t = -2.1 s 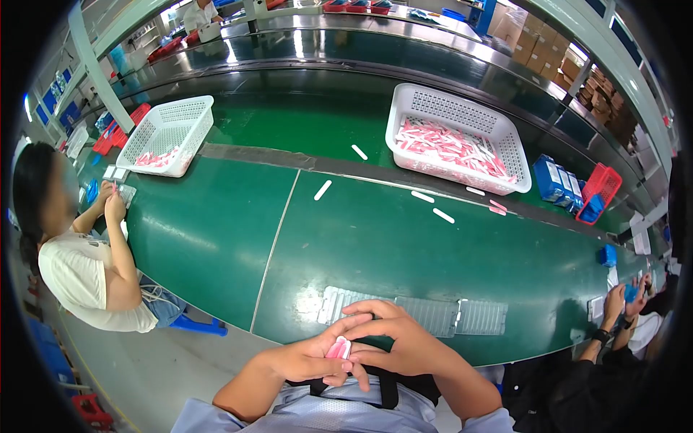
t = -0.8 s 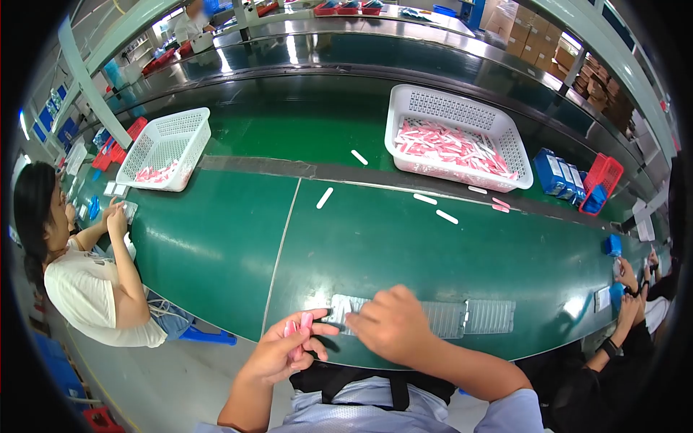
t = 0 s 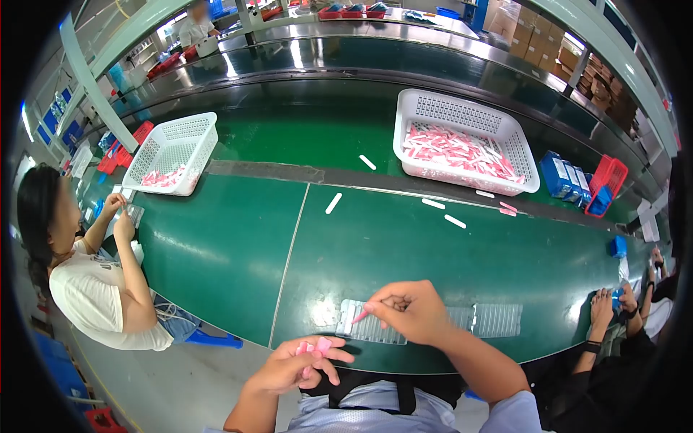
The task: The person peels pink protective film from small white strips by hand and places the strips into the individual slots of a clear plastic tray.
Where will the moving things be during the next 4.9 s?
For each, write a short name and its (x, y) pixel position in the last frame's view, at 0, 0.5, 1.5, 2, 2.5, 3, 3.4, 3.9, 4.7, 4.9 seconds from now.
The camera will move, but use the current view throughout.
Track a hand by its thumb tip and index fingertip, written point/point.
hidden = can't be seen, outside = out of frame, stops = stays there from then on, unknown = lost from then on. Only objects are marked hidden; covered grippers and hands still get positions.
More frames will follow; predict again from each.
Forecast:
bunch of pink and white strips: (313, 347) (316, 348) (336, 353) (319, 347) (343, 363) (348, 341) (342, 342) (342, 343) stops
white strip with pink film: hidden hidden hidden hidden (369, 345) (381, 329) (385, 317) (375, 328) (379, 323) (380, 322)
white strip with pink film: hidden hidden hidden hidden hidden hidden hidden hidden (368, 334) (396, 317)
left hand: (321, 352)/(341, 343) (323, 345)/(340, 336) (343, 352)/(361, 347) (328, 347)/(344, 337) (355, 364)/(375, 354) (361, 336)/(378, 334) (351, 341)/(358, 330) (347, 337)/(361, 324) (356, 337)/(365, 332) (355, 339)/(362, 323)
right hand: (368, 312)/(367, 313) (359, 318)/(356, 287) (359, 349)/(358, 330) (381, 348)/(378, 334) (380, 338)/(379, 329) (397, 314)/(392, 318) (395, 307)/(392, 305) (375, 323)/(373, 301) (379, 333)/(373, 325) (400, 319)/(398, 316)

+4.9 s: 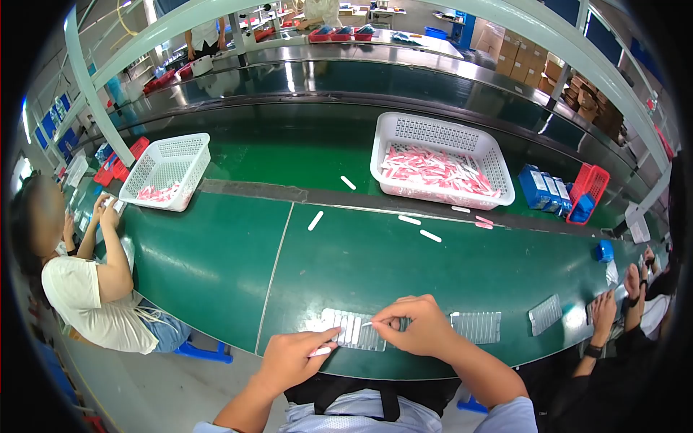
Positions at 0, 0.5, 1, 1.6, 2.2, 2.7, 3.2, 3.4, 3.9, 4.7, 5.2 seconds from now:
bunch of pink and white strips: (319, 351) (320, 348) (336, 356) (315, 353) (334, 362) (290, 344) hidden hidden hidden hidden hidden
clear slotted plastic tray: (354, 330) (354, 330) (354, 330) (354, 330) (354, 330) (354, 330) (354, 330) (354, 330) (360, 331) (348, 296) (498, 278)
white strip with pink film: hidden hidden (343, 351) (372, 330) (370, 321) (370, 321) (370, 321) hidden hidden hidden hidden
white strip with pink film: hidden hidden hidden hidden (347, 356) (384, 319) (384, 314) (379, 333) hidden hidden hidden
left hand: (333, 343)/(339, 328) (339, 347)/(343, 334) (346, 363)/(354, 376) (324, 354)/(341, 340) (345, 373)/(365, 357) (315, 348)/(311, 342) (367, 355)/(368, 335) (364, 357)/(368, 342) (349, 353)/(345, 318) (336, 313)/(328, 274) (472, 291)/(472, 259)
right hand: (375, 325)/(373, 321) (364, 326)/(362, 305) (349, 346)/(344, 334) (375, 325)/(374, 316) (356, 346)/(352, 335) (392, 310)/(391, 314) (385, 318)/(381, 306) (383, 333)/(378, 309) (380, 332)/(377, 300) (425, 344)/(427, 306) (422, 359)/(426, 329)

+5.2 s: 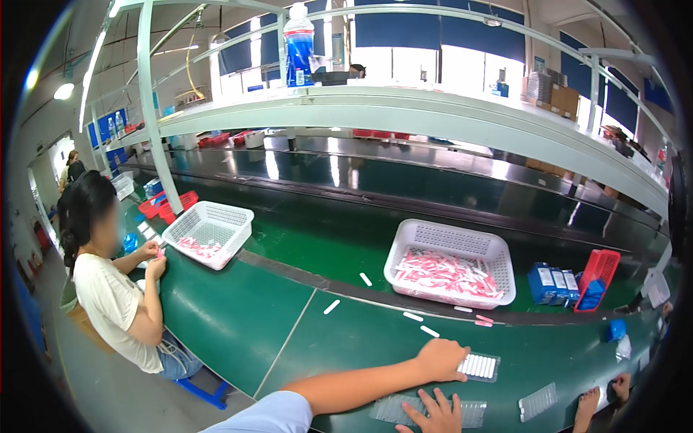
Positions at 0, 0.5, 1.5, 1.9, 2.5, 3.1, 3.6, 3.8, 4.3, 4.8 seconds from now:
bunch of pink and white strips: hidden (368, 358) (356, 379) (359, 381) (362, 380) (361, 371) (363, 389) (356, 371) (318, 338) (282, 325)
clear slotted plastic tray: (476, 367) (486, 355) (486, 355) hidden hidden hidden hidden hidden hidden hidden
white strip with pink film: hidden hidden (365, 377) (375, 388) (321, 326) (321, 326) (321, 326) (321, 326) (297, 322) (296, 324)
white strip with pink film: hidden hidden hidden hidden (375, 385) (383, 399) stops
white strip with pink film: hidden hidden hidden hidden hidden hidden (371, 394) (394, 384) (418, 402) (389, 407)
left hand: (460, 379)/(465, 352) (378, 358)/(394, 356) (365, 378)/(381, 373) (367, 379)/(377, 391) (370, 381)/(376, 389) (369, 372)/(377, 377) (371, 390)/(382, 397) (364, 375)/(374, 382) (327, 340)/(324, 331) (294, 331)/(290, 322)
right hand: (399, 431)/(407, 406) (402, 427)/(408, 404) (366, 382)/(371, 378) (378, 380)/(372, 372) (377, 383)/(376, 378) (385, 412)/(386, 408) (379, 398)/(379, 389) (403, 392)/(403, 385) (414, 396)/(413, 394) (394, 403)/(393, 380)

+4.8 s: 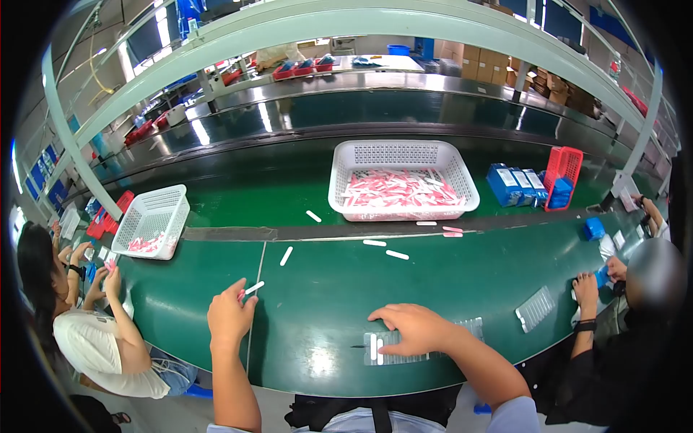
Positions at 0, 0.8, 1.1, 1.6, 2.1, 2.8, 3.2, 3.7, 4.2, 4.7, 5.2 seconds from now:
bunch of pink and white strips: (241, 294) (341, 334) (357, 366) (325, 342) (280, 264) (351, 340) (332, 361) (337, 365) (350, 363) (341, 362) (327, 371)
white strip with pink film: (253, 288) (391, 310) (390, 317) (385, 341) (386, 347) stops
white strip with pink film: (286, 255) (286, 255) (286, 255) (286, 255) (286, 255) (387, 329) (410, 331) (393, 345) (387, 339) stops
white strip with pink film: hidden hidden hidden hidden hidden hidden hidden hidden (429, 297) (430, 304) (397, 347)
left hand: (255, 297)/(248, 288) (369, 337)/(368, 326) (374, 365)/(377, 352) (345, 341)/(352, 334) (285, 262)/(281, 255) (373, 341)/(375, 339) (335, 357)/(354, 354) (339, 363)/(355, 353) (357, 361)/(374, 358) (344, 358)/(363, 350) (330, 369)/(348, 361)
right hand: (384, 345)/(374, 319) (396, 306)/(388, 310) (399, 310)/(393, 314) (390, 348)/(380, 331) (396, 335)/(393, 309) (398, 323)/(395, 323) (413, 316)/(411, 322) (394, 342)/(389, 317) (432, 304)/(429, 310) (439, 314)/(435, 306) (398, 345)/(399, 344)

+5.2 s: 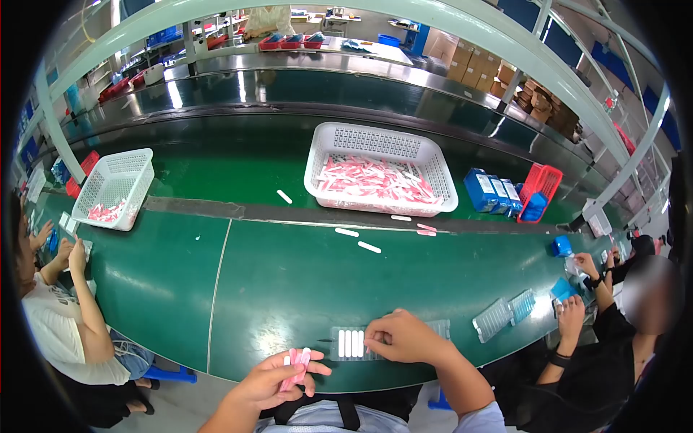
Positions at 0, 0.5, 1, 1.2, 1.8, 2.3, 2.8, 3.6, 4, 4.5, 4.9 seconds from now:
bunch of pink and white strips: (296, 367) (287, 371) (298, 372) (298, 372) (308, 375) (321, 376) (330, 348) (333, 385) (265, 355) (317, 364) (319, 366)
white strip with pink film: (368, 344) (364, 333) (384, 320) (370, 342) (365, 342) (377, 340) stops
white strip with pink film: hidden hidden hidden hidden hidden (346, 368) (400, 324) (405, 334) (384, 330) (383, 338) (413, 331)
left hand: (299, 365)/(316, 356) (290, 371)/(308, 361) (301, 373)/(318, 365) (301, 376)/(318, 368) (314, 378)/(330, 364) (331, 381)/(346, 379) (330, 352)/(337, 337) (343, 379)/(361, 363) (272, 353)/(279, 339) (323, 363)/(331, 359) (365, 368)/(375, 350)
right hand: (369, 342)/(370, 341) (371, 334)/(366, 325) (391, 328)/(392, 326) (383, 347)/(385, 342) (369, 383)/(369, 352) (363, 361)/(358, 355) (415, 331)/(411, 324) (410, 334)/(408, 328) (392, 338)/(395, 337) (392, 343)/(397, 341) (420, 336)/(421, 334)

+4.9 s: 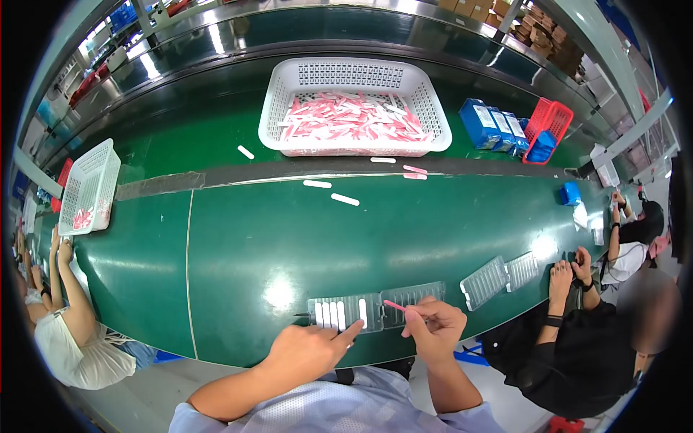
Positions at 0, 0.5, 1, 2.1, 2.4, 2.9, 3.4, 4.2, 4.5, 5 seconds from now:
bunch of pink and white strips: (292, 350) (295, 355) (298, 359) (338, 342) (341, 337) (306, 326) (323, 347) (265, 333) stops
white strip with pink film: (396, 306) (385, 307) (356, 310) (352, 310) (344, 314) stops
white strip with pink film: hidden hidden hidden hidden hidden hidden (336, 343) (374, 292) (382, 308) (367, 304)
left hand: (346, 346)/(355, 326) (343, 347)/(353, 329) (306, 360)/(331, 349) (340, 344)/(347, 335) (338, 334)/(347, 324) (330, 342)/(350, 320) (332, 353)/(357, 349) (285, 338)/(297, 339) (318, 340)/(319, 334) (287, 328)/(294, 323)
right hand: (405, 313)/(407, 310) (398, 313)/(396, 314) (364, 318)/(364, 319) (387, 309)/(389, 304) (372, 311)/(366, 285) (377, 307)/(374, 286) (339, 338)/(336, 330) (382, 302)/(382, 296) (384, 313)/(385, 313) (368, 307)/(367, 301)

